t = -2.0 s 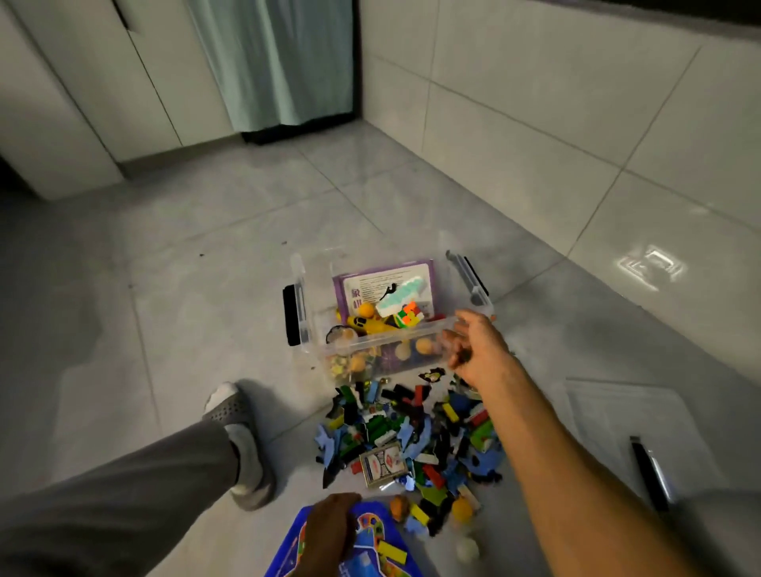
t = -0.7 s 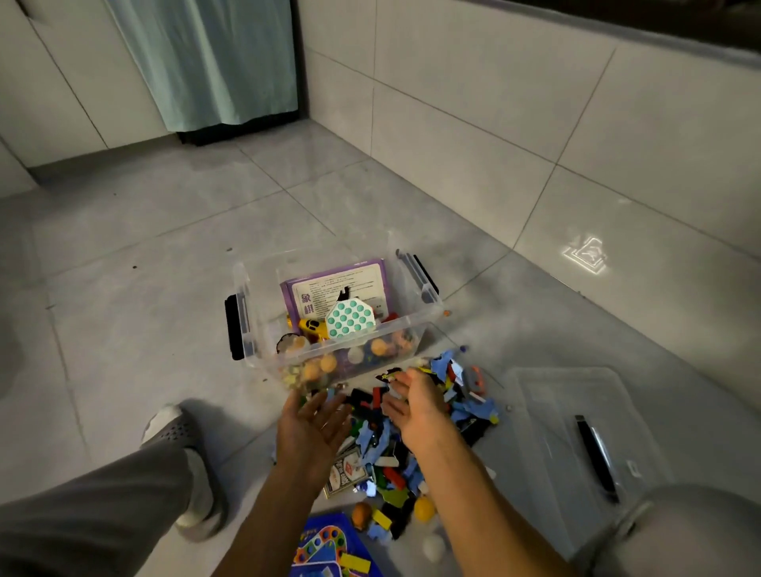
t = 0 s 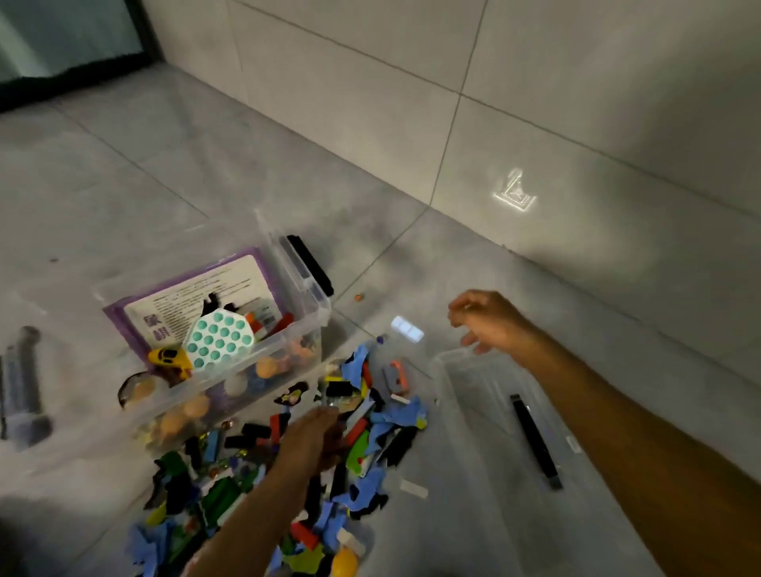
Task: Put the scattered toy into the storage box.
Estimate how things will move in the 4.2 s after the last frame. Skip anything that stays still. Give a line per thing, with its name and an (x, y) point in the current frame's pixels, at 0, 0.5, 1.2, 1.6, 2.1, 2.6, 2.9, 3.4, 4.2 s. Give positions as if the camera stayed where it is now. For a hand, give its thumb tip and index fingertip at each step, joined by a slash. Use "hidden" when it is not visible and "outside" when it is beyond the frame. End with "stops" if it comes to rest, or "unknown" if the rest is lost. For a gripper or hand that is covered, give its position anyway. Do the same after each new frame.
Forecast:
blue marble: (380, 339) (380, 339) (380, 339) (380, 339) (368, 336) (353, 332) (341, 329) hidden hidden
left hand: (339, 412)/(346, 419) (376, 377)/(370, 355) (377, 404)/(365, 371) (369, 411)/(364, 369) (342, 393)/(339, 365) (315, 410)/(301, 377) (290, 436)/(273, 409) outside/(175, 538) outside
right hand: (450, 327)/(448, 322) (436, 379)/(435, 361) (428, 425)/(430, 413) (409, 341)/(402, 339) (363, 292)/(368, 285) (361, 324)/(357, 326) (332, 308)/(325, 305) (277, 266)/(280, 277) outside

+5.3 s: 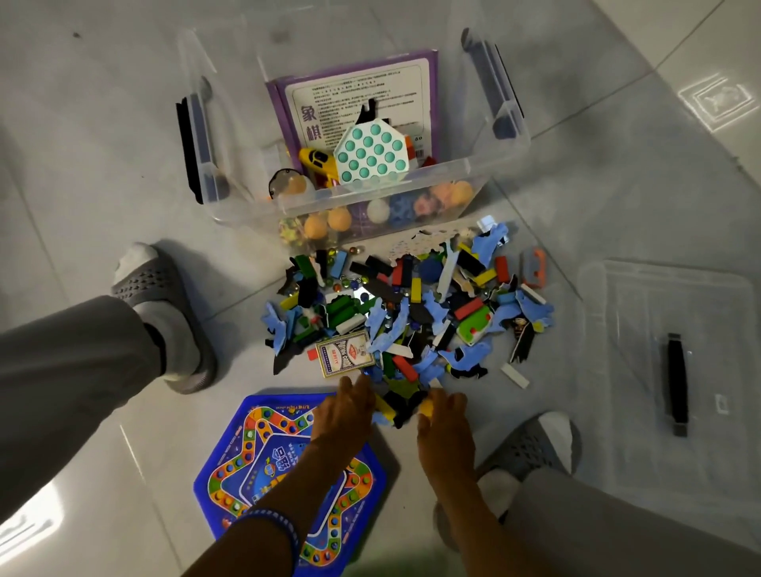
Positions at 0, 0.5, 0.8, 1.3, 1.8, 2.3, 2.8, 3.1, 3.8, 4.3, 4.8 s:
orange ball: (426, 408) (413, 346) (379, 99) (410, 122) hidden hidden hidden hidden hidden hidden hidden
white ball: hidden (426, 383) (387, 110) hidden hidden hidden hidden hidden hidden hidden hidden
brown animal figure: hidden (359, 362) (303, 111) hidden hidden hidden hidden hidden hidden hidden hidden
yellow block: hidden (339, 375) (304, 144) hidden hidden hidden hidden hidden hidden hidden hidden
playing card box: (345, 353) (345, 353) (345, 353) (345, 353) (345, 353) (345, 353) (345, 353) (346, 369) stops
green and white blocks: hidden hidden hidden hidden hidden hidden hidden hidden (322, 371) (328, 377) (296, 128)
red and yellow blocks: hidden hidden hidden hidden hidden hidden (391, 387) (395, 381) (405, 365) (418, 389) (386, 113)
left hand: (373, 394)/(367, 382) (349, 324)/(371, 334) (215, 96)/(307, 117) (327, 373)/(325, 365) (355, 319)/(348, 292) (349, 307)/(349, 306) (364, 318)/(361, 309) (317, 347)/(323, 341) (331, 364)/(339, 353) (335, 354)/(342, 349) (161, 66)/(247, 107)
right hand: (422, 412)/(431, 388) (430, 328)/(409, 326) (482, 116)/(421, 140) (437, 335)/(429, 343) (430, 380)/(438, 367) (452, 382)/(446, 384) (372, 430)/(384, 398) (370, 410)/(375, 384) (397, 367)/(408, 362) (412, 375)/(401, 372) (414, 84)/(378, 96)

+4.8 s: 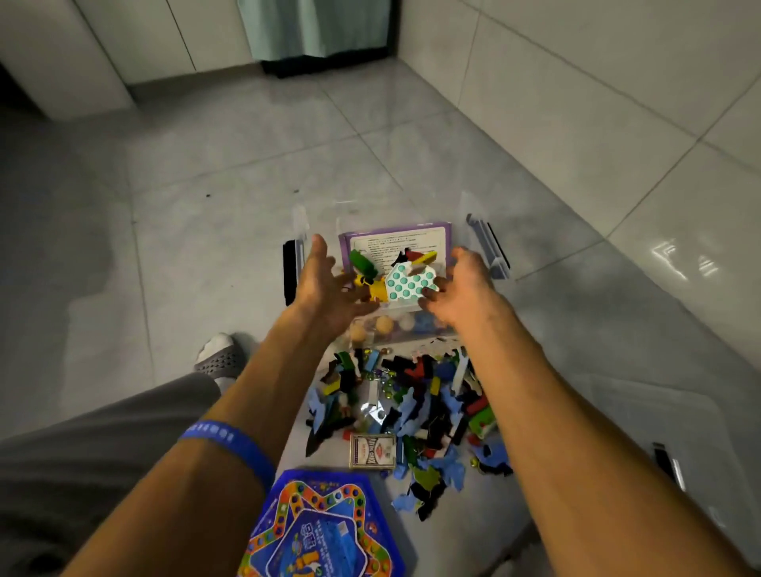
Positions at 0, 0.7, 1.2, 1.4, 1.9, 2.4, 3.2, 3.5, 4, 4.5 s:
red and yellow blocks: (419, 258) (389, 266) stops
handful of glass marbles: hidden hidden hidden hidden (324, 385) (350, 389) hidden hidden hidden hidden
handful of glass marbles: hidden hidden hidden hidden hidden (405, 380) (424, 399) hidden hidden hidden
left hand: (324, 241)/(352, 257) (333, 381)/(330, 367) (347, 384)/(343, 370) (348, 378)/(345, 370) (328, 386)/(335, 377) (359, 383)/(357, 386) (374, 400)/(367, 386) (363, 393)/(370, 408) (332, 426)/(340, 438) (363, 387)/(358, 393)
right hand: (444, 253)/(423, 256) (388, 392)/(394, 375) (372, 385)/(385, 368) (374, 381)/(383, 371) (373, 363)/(385, 371) (411, 351)/(401, 364) (417, 376)/(413, 382) (479, 446)/(474, 438) (431, 439)/(422, 437) (412, 387)/(405, 394)

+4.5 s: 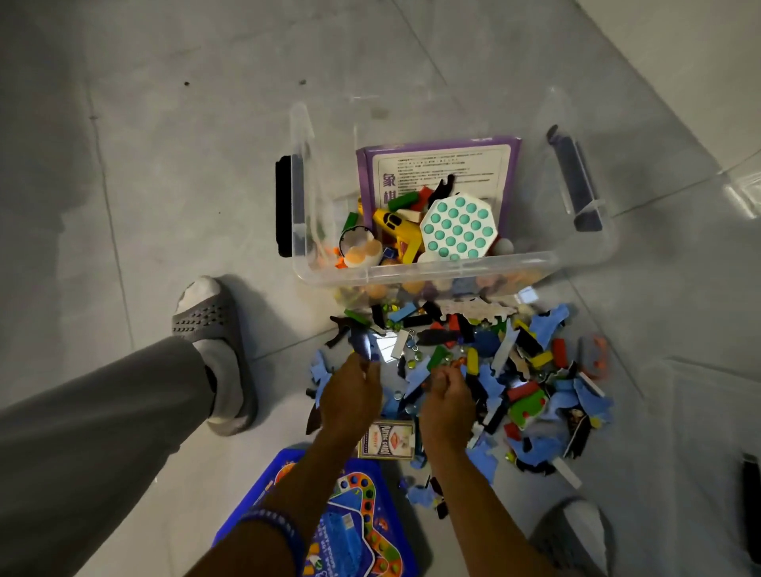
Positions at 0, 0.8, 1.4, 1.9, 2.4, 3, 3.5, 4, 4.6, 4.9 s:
handful of glass marbles: hidden hidden hidden hidden hidden hidden hidden (379, 352) (368, 252) (362, 233)
handful of glass marbles: hidden hidden (422, 371) (426, 358) (430, 347) hidden hidden (464, 362) (457, 249) (436, 234)
left hand: (379, 362)/(372, 368) (392, 345)/(382, 324) (394, 342)/(392, 317) (374, 314)/(386, 329) (381, 307)/(385, 310) (397, 323)/(391, 297) (405, 329)/(402, 313) (385, 327)/(391, 349) (357, 223)/(377, 216) (339, 199)/(389, 223)
right hand: (443, 370)/(432, 376) (392, 382)/(405, 363) (424, 342)/(416, 356) (410, 341)/(412, 347) (424, 327)/(414, 327) (424, 307)/(438, 296) (416, 318)/(426, 313) (463, 329)/(453, 333) (483, 221)/(452, 212) (491, 213)/(447, 228)

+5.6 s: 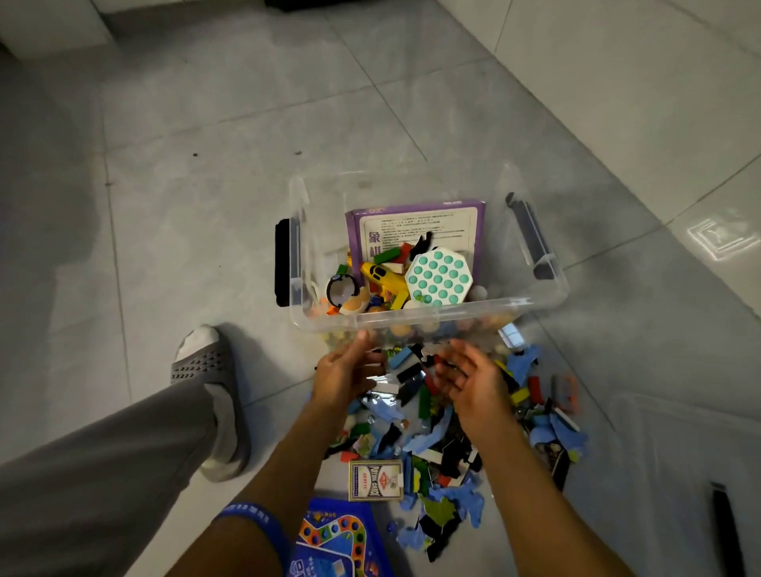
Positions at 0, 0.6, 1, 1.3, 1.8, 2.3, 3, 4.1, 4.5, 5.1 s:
left hand: (370, 343)/(381, 350) (393, 356)/(398, 344) (395, 353)/(397, 354) (371, 364)/(376, 359) (373, 407)/(365, 409) (367, 403)/(369, 407) (426, 432)/(417, 409) (442, 397)/(432, 386) (448, 418)/(450, 382) (432, 424)/(428, 413)
right hand: (455, 349)/(440, 348) (408, 367)/(402, 352) (399, 362)/(407, 358) (440, 361)/(431, 357) (432, 408)/(436, 408) (412, 431)/(419, 437) (433, 417)/(448, 409) (440, 396)/(448, 388) (431, 436)/(445, 414) (455, 394)/(451, 401)

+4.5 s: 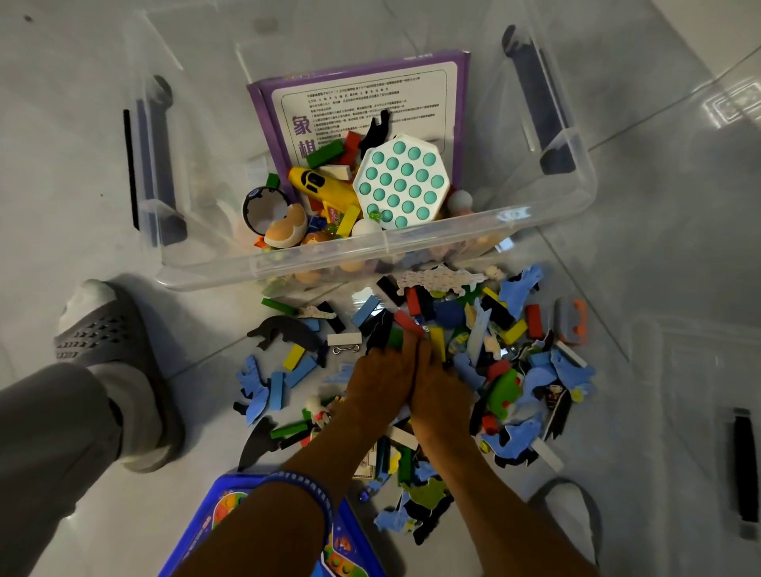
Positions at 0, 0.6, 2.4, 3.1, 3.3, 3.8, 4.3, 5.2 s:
handful of glass marbles: hidden hidden hidden hidden (337, 414) (285, 437) (290, 438) (294, 237)
handful of glass marbles: hidden hidden hidden hidden (462, 393) hidden hidden (370, 246)
left hand: (425, 370)/(426, 327) (406, 378)/(401, 365) (414, 342)/(405, 315) (369, 358)/(382, 366) (343, 385)/(360, 393) (288, 395)/(295, 426) (290, 398)/(299, 419) (290, 195)/(289, 184)
right hand: (407, 388)/(424, 360) (434, 340)/(429, 349) (417, 350)/(430, 338) (434, 367)/(429, 377) (459, 372)/(450, 370) (365, 374)/(381, 370) (392, 372)/(389, 380) (388, 208)/(356, 184)

